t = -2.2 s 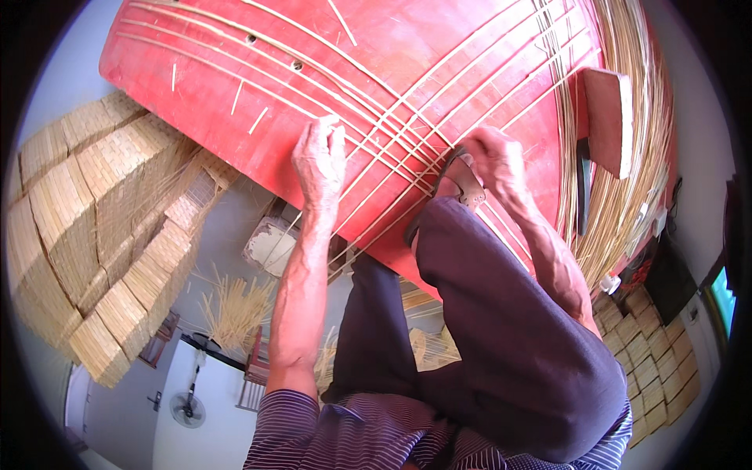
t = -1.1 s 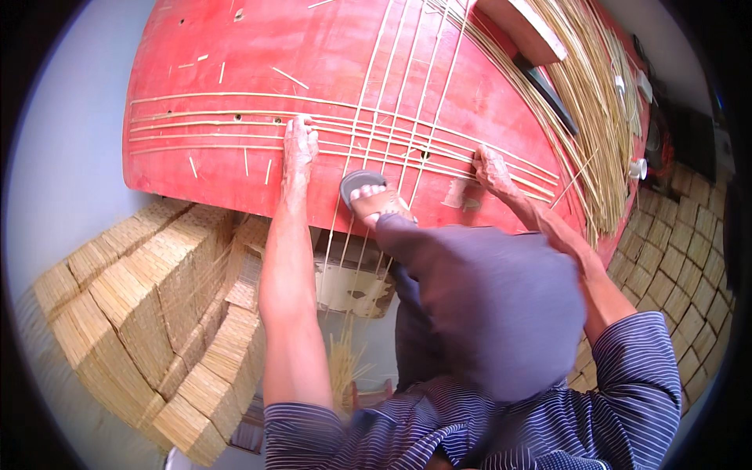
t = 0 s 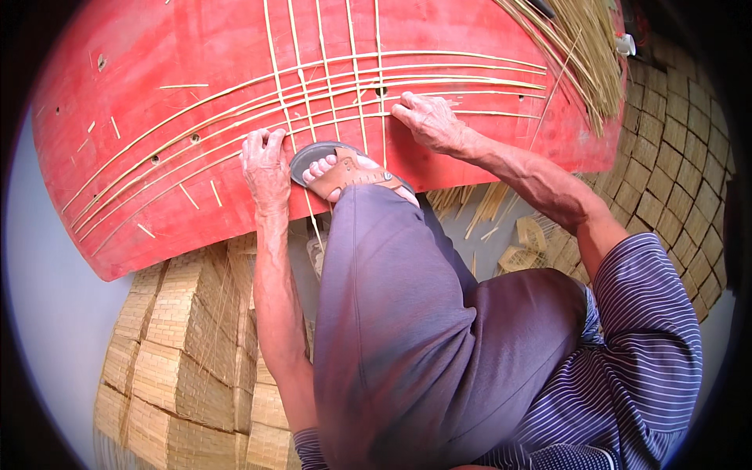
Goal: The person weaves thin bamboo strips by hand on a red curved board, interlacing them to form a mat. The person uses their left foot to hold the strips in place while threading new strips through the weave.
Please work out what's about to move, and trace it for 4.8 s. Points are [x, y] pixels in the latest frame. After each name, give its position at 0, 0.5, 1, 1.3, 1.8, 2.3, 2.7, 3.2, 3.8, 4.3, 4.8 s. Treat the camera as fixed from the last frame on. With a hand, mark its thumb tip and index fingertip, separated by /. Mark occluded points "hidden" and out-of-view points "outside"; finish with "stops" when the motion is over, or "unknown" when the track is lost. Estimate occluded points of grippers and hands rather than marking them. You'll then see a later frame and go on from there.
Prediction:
thin bamboo strip: [295, 132] [298, 144] [298, 148] [298, 147] [304, 143] stops
left hand: [280, 145]/[283, 132] [286, 157]/[287, 145] [287, 158]/[288, 147] [286, 159]/[287, 148] [298, 135]/[302, 117] [303, 131]/[307, 115] [304, 132]/[308, 120] [305, 133]/[308, 122] [283, 119]/[280, 104] [279, 117]/[279, 106] [282, 122]/[285, 111]
right hand: [410, 121]/[406, 117] [412, 135]/[405, 127] [409, 141]/[405, 132] [409, 143]/[404, 134] [408, 106]/[405, 96] [409, 112]/[408, 106] [413, 116]/[410, 110] [409, 114]/[410, 109] [398, 96]/[396, 89] [396, 100]/[394, 91] [407, 108]/[399, 99]

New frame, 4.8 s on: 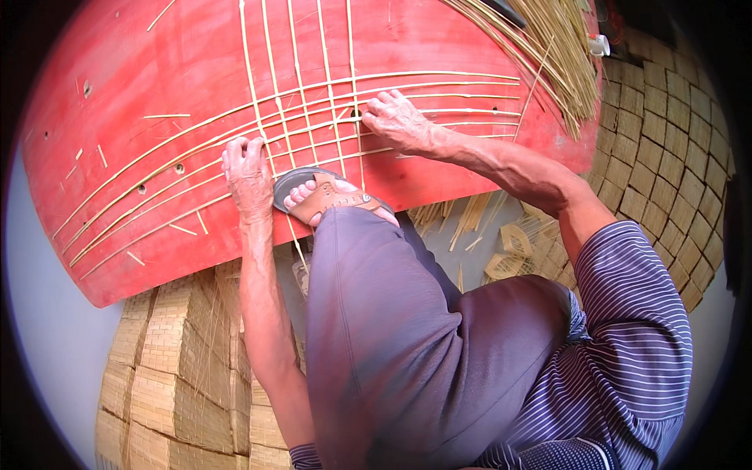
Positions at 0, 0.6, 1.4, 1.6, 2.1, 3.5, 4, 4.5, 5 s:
left hand: [260, 151]/[262, 140] [260, 155]/[259, 142] [273, 165]/[274, 156] [273, 157]/[272, 150] [244, 107]/[239, 98] [243, 126]/[238, 129] [246, 124]/[241, 123] [248, 116]/[240, 114] [244, 110]/[238, 107]
right hand: [381, 130]/[373, 121] [377, 127]/[372, 118] [378, 141]/[377, 137] [375, 128]/[377, 126] [366, 79]/[368, 71] [373, 90]/[377, 89] [381, 88]/[386, 88] [374, 84]/[384, 83] [374, 83]/[382, 83]

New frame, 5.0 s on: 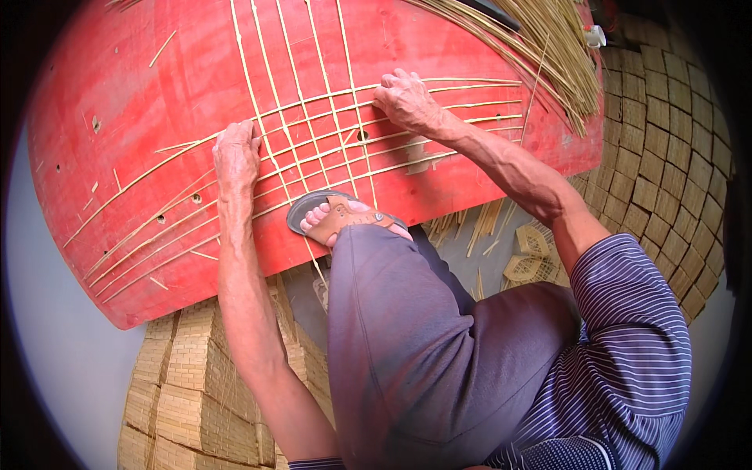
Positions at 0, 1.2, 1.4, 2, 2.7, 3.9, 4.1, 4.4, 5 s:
thin bamboo strip: hidden hidden hidden hidden hidden hidden hidden outside [553, 40]
left hand: [255, 137]/[248, 136] [273, 158]/[272, 145] [276, 155]/[273, 148] [272, 161]/[263, 147] [274, 195]/[272, 185] [274, 214]/[271, 207] [268, 216]/[268, 212] [268, 215]/[269, 211] [377, 31]/[376, 28]
right hand: [378, 102]/[386, 101] [372, 117]/[370, 111] [371, 121]/[375, 115] [395, 129]/[405, 118] [416, 115]/[415, 110] [542, 53]/[544, 55] [543, 50]/[543, 48] [565, 34]/[558, 35] [585, 86]/[583, 86]

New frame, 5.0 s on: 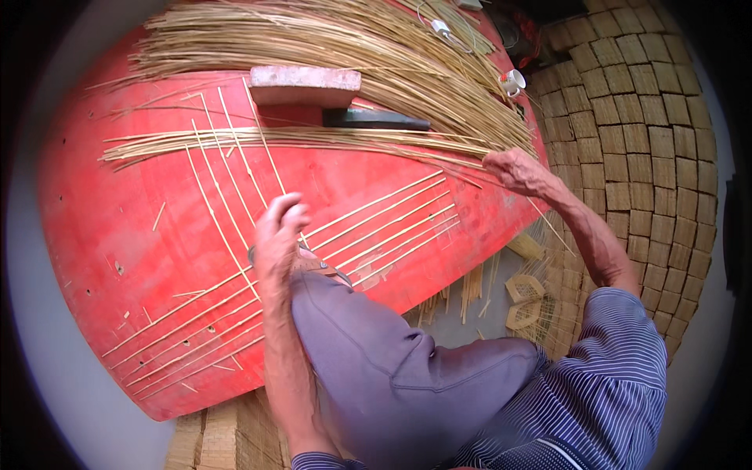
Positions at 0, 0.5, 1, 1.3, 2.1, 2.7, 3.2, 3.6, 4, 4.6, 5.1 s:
thin bamboo strip: [452, 135] [407, 86] [449, 105] [499, 145] [393, 132] [415, 167] [427, 176] [435, 165] [437, 166] [436, 160] [492, 44]
left hand: [298, 211]/[300, 203] [293, 244]/[293, 239] [279, 252]/[281, 247] [281, 245]/[283, 240] [271, 267]/[273, 261] [265, 280]/[268, 275] [265, 283]/[268, 279] [268, 286]/[270, 282] [270, 289]/[273, 285] [274, 288]/[276, 285] [277, 290]/[279, 285]
right hand: [491, 166]/[490, 166] [438, 115]/[442, 109] [495, 141]/[498, 142] [586, 217]/[589, 219] [451, 214]/[455, 224] [481, 191]/[482, 192] [467, 184]/[467, 186] [459, 182]/[463, 183] [464, 175]/[466, 175] [461, 172]/[462, 172] [527, 82]/[533, 84]

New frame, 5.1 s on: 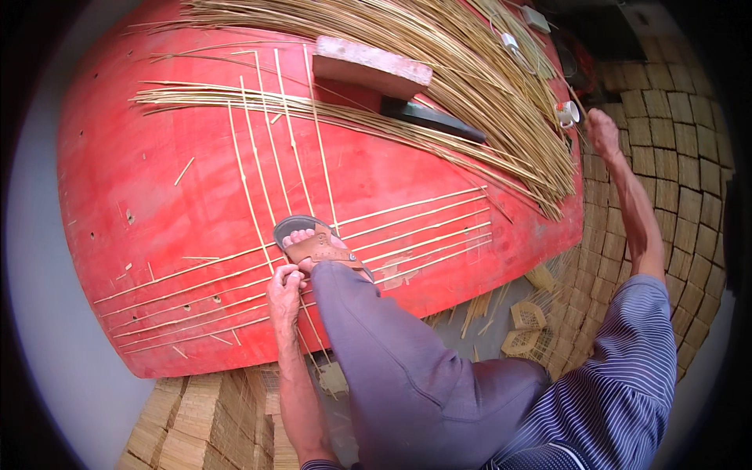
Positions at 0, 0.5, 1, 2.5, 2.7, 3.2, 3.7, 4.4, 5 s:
thin bamboo strip: hidden hidden [315, 132] [371, 143] [397, 140] [451, 146] [258, 236] [265, 210] [255, 209]
left hand: [296, 273]/[299, 268] [287, 284]/[290, 278] [295, 292]/[298, 287] [293, 290]/[296, 286] [293, 290]/[296, 285] [286, 273]/[289, 267] [235, 229]/[246, 217] [217, 238]/[221, 236] [287, 263]/[292, 264]
right hand: [583, 119]/[589, 123] [411, 142]/[417, 144] [362, 133]/[361, 128] [394, 150]/[391, 152] [418, 155]/[418, 155] [473, 165]/[476, 165] [279, 237]/[277, 231] [360, 202]/[366, 196] [456, 48]/[454, 50]

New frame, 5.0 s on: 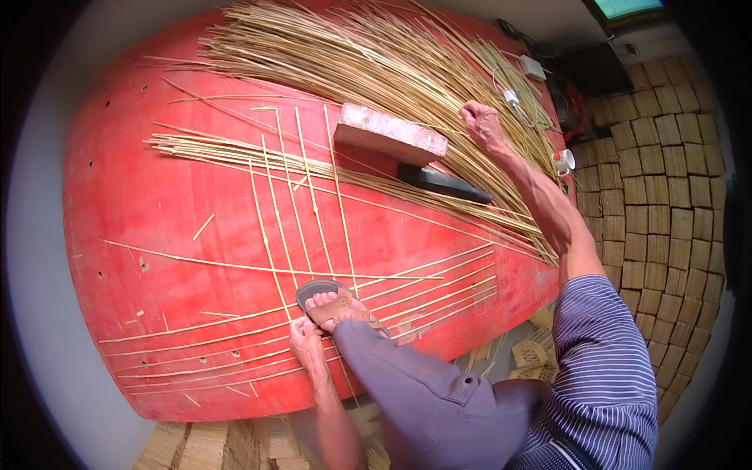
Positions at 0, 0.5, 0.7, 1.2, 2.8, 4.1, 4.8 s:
right hand: [465, 110]/[464, 112] [451, 78]/[452, 81] [449, 74]/[450, 76] [443, 77]/[440, 77] [439, 46]/[440, 50] [457, 79]/[455, 79] [446, 68]/[441, 67]

